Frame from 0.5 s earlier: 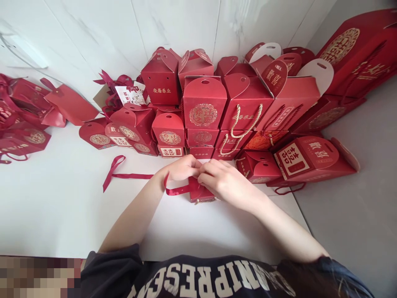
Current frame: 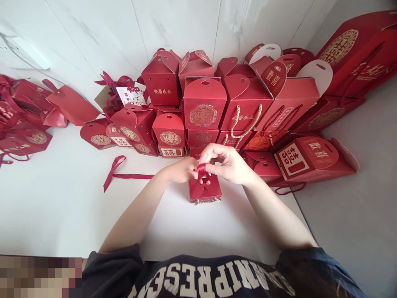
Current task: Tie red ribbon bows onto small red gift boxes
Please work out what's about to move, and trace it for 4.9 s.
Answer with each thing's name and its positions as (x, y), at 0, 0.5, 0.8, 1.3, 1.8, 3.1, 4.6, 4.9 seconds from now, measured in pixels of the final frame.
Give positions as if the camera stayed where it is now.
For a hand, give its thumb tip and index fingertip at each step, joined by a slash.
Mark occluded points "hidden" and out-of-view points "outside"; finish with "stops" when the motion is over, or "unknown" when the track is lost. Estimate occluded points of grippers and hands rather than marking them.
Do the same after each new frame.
red satin ribbon: (201, 170) (179, 166) (188, 168) (191, 170) (191, 171) (200, 194) (198, 186) (198, 183)
right hand: (201, 168)/(203, 164) (192, 162)/(188, 160) (208, 165)/(206, 174) (215, 193)/(221, 200) (215, 200)/(212, 201) (213, 173)/(212, 177) (208, 173)/(207, 179) (208, 179)/(214, 180)

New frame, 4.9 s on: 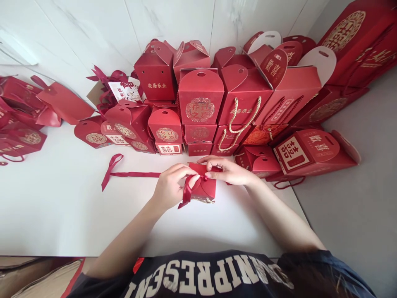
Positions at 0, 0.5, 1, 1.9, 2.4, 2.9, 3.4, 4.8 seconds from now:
red satin ribbon: (196, 180) (193, 179) (190, 181) (204, 183) (205, 182) (204, 182) (202, 182) (197, 182)
left hand: (197, 178)/(197, 178) (183, 176)/(180, 184) (172, 195)/(175, 181) (199, 191)/(188, 197) (199, 181)/(189, 193) (196, 185)/(190, 193) (190, 185)/(186, 189) (183, 183)/(177, 193)
right hand: (206, 175)/(212, 176) (208, 174)/(214, 176) (212, 175)/(219, 178) (215, 173)/(223, 177) (214, 176)/(225, 183) (214, 176)/(224, 183) (214, 176)/(224, 184) (211, 178)/(220, 184)

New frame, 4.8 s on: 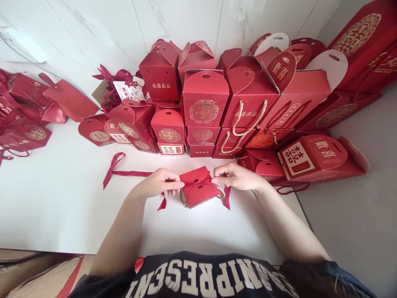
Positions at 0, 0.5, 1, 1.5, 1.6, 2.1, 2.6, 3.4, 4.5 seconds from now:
red satin ribbon: (198, 184) (198, 182) (199, 182) (198, 180) (198, 180) (190, 185) (185, 194) (198, 182) (189, 185)
left hand: (185, 184)/(178, 194) (185, 200)/(187, 199) (198, 185)/(195, 186) (197, 183)/(200, 180) (196, 186)/(200, 179) (197, 189)/(200, 180) (198, 184)/(199, 182) (197, 178)/(190, 178) (195, 179)/(190, 180)
right hand: (213, 181)/(221, 187) (209, 181)/(219, 186) (211, 180)/(220, 185) (210, 179)/(218, 185) (211, 179)/(218, 185) (199, 181)/(192, 182) (200, 182)/(191, 183) (201, 171)/(202, 177) (194, 186)/(197, 179)

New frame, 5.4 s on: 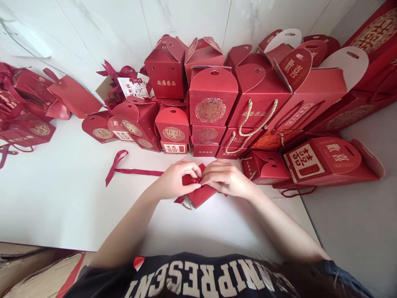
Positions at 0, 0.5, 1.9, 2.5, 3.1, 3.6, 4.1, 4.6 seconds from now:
small red gift box with gold cord: (199, 190) (202, 189) (199, 186) (198, 187) (199, 186) (197, 181) stops
red satin ribbon: (194, 180) (199, 177) (197, 182) (196, 183) (202, 184) (198, 178) (197, 176) (190, 177)
left hand: (200, 186)/(199, 181) (193, 180)/(197, 182) (191, 180)/(187, 183) (192, 177)/(189, 183) (186, 188)/(188, 190) (178, 183)/(185, 178) (179, 183)/(183, 187) (185, 174)/(190, 175)
right hand: (206, 185)/(203, 187) (205, 182)/(203, 186) (200, 183)/(202, 184) (200, 184)/(202, 185) (209, 177)/(213, 180) (212, 173)/(211, 171) (209, 172)/(207, 168) (196, 182)/(193, 181)

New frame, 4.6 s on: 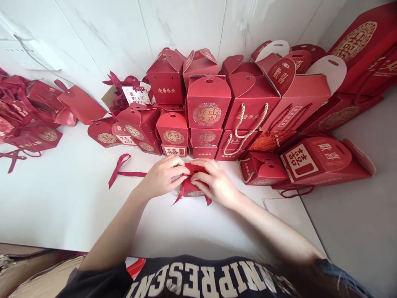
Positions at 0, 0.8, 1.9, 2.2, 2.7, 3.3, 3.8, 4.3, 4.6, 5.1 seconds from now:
left hand: (184, 175)/(189, 176) (187, 179)/(190, 173) (180, 170)/(182, 169) (181, 175)/(191, 176) (189, 169)/(184, 176) (191, 167)/(181, 175) (188, 174)/(177, 180) (186, 173)/(176, 183) (184, 179)/(177, 186) (183, 182)/(178, 189)
right hand: (195, 182)/(192, 182) (194, 184)/(202, 182) (204, 182)/(207, 184) (204, 182)/(206, 184) (207, 181)/(210, 182) (201, 172)/(207, 178) (206, 179)/(214, 188) (198, 177)/(198, 176) (199, 174)/(201, 177) (197, 178)/(202, 187)

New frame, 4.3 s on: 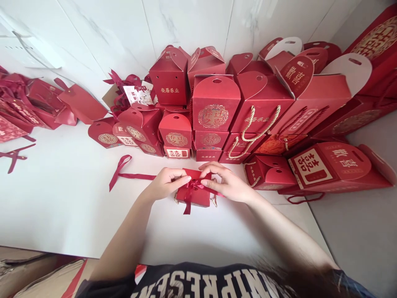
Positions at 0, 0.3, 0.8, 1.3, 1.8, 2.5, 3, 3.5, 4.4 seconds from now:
left hand: (190, 177)/(179, 188) (188, 183)/(180, 190) (186, 186)/(181, 193) (185, 185)/(178, 192) (178, 183)/(173, 191) (185, 183)/(178, 192) (193, 184)/(181, 189) (195, 181)/(187, 187) (197, 182)/(182, 185)
right hand: (202, 181)/(202, 181) (203, 179)/(206, 182) (201, 183)/(206, 193) (209, 179)/(213, 189) (211, 180)/(218, 189) (211, 175)/(219, 183) (217, 170)/(217, 167) (216, 188)/(214, 175) (185, 212)/(180, 214)

